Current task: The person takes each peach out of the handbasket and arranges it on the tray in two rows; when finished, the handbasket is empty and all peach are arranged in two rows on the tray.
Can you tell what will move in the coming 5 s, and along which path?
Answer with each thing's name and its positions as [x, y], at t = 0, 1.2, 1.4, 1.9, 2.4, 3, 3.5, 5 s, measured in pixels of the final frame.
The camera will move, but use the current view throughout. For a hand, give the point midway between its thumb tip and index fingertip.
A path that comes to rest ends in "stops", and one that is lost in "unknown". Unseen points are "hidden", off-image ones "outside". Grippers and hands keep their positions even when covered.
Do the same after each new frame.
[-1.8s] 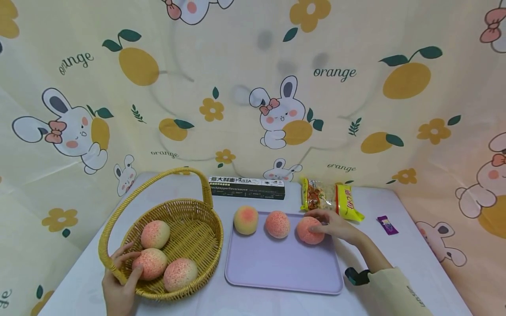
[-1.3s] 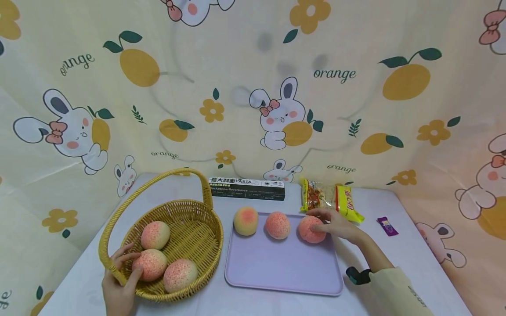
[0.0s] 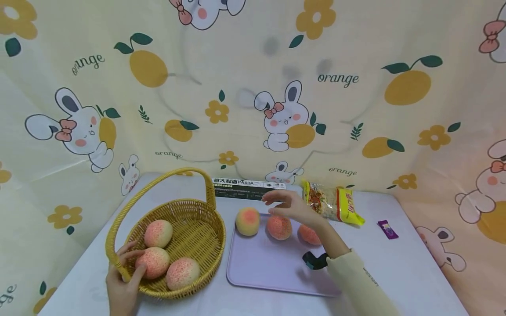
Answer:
pink and pale yellow peach: [183, 274] [183, 274] [183, 274] [183, 274] [182, 274] [182, 274] [180, 272] [234, 233]
right hand: [271, 204] [184, 245] [179, 255] [175, 266] [178, 271] [183, 273] [179, 270] [236, 228]

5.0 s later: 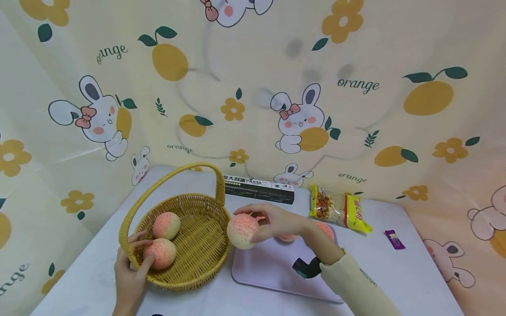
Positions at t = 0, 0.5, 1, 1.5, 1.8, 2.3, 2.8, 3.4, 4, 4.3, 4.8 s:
pink and pale yellow peach: [243, 231] [254, 239] [256, 246] [254, 254] [253, 257] [251, 260] [251, 262] stops
right hand: [247, 226] [258, 234] [260, 241] [257, 248] [256, 251] [255, 255] [254, 257] [255, 259] stops

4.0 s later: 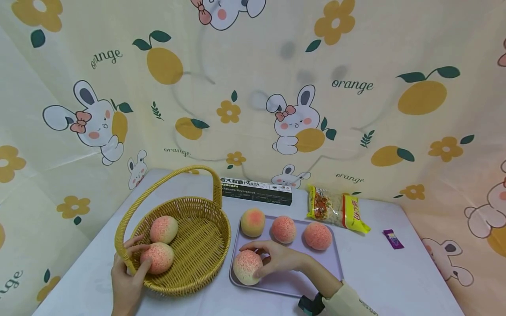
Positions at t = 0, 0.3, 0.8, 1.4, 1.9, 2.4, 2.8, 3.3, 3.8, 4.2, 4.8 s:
right hand: [252, 262] [252, 262] [252, 264] [253, 263] [252, 264] [250, 249] [228, 233] [185, 230] [172, 236] [161, 249] [158, 255]

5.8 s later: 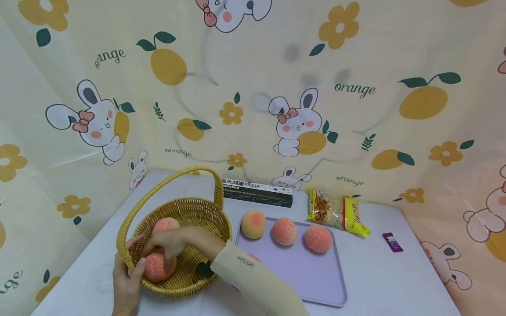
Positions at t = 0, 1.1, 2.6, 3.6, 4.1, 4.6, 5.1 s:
pink peach: [159, 264] [155, 259] [212, 228] [261, 233] [277, 243] [284, 257] [284, 271]
right hand: [159, 264] [156, 256] [212, 222] [262, 228] [278, 238] [287, 251] [286, 265]

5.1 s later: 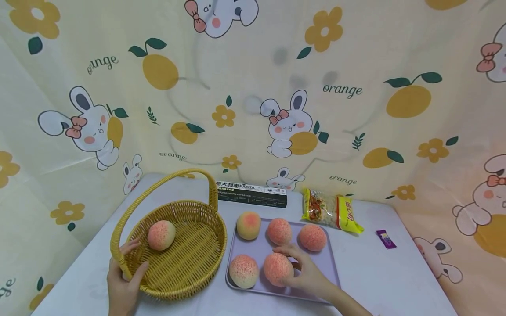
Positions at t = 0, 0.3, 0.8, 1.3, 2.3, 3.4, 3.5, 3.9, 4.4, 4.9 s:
right hand: [280, 264] [280, 268] [281, 268] [283, 269] [283, 269] [265, 241] [257, 238] [224, 228] [187, 218] [162, 214]

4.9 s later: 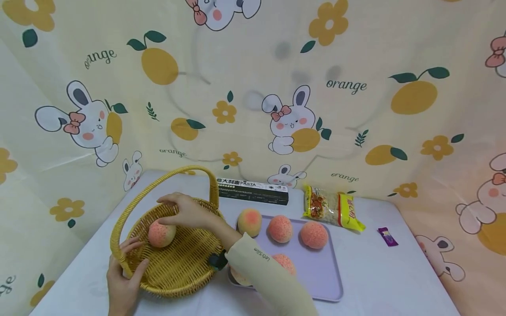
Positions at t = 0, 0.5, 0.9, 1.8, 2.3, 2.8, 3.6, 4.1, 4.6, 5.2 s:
pink and yellow peach: [161, 233] [161, 233] [162, 232] [161, 232] [160, 233] [158, 230] [164, 218] [185, 215] [209, 217] [249, 227]
right hand: [163, 211] [159, 215] [157, 221] [161, 229] [162, 231] [161, 228] [166, 214] [187, 211] [211, 214] [252, 222]

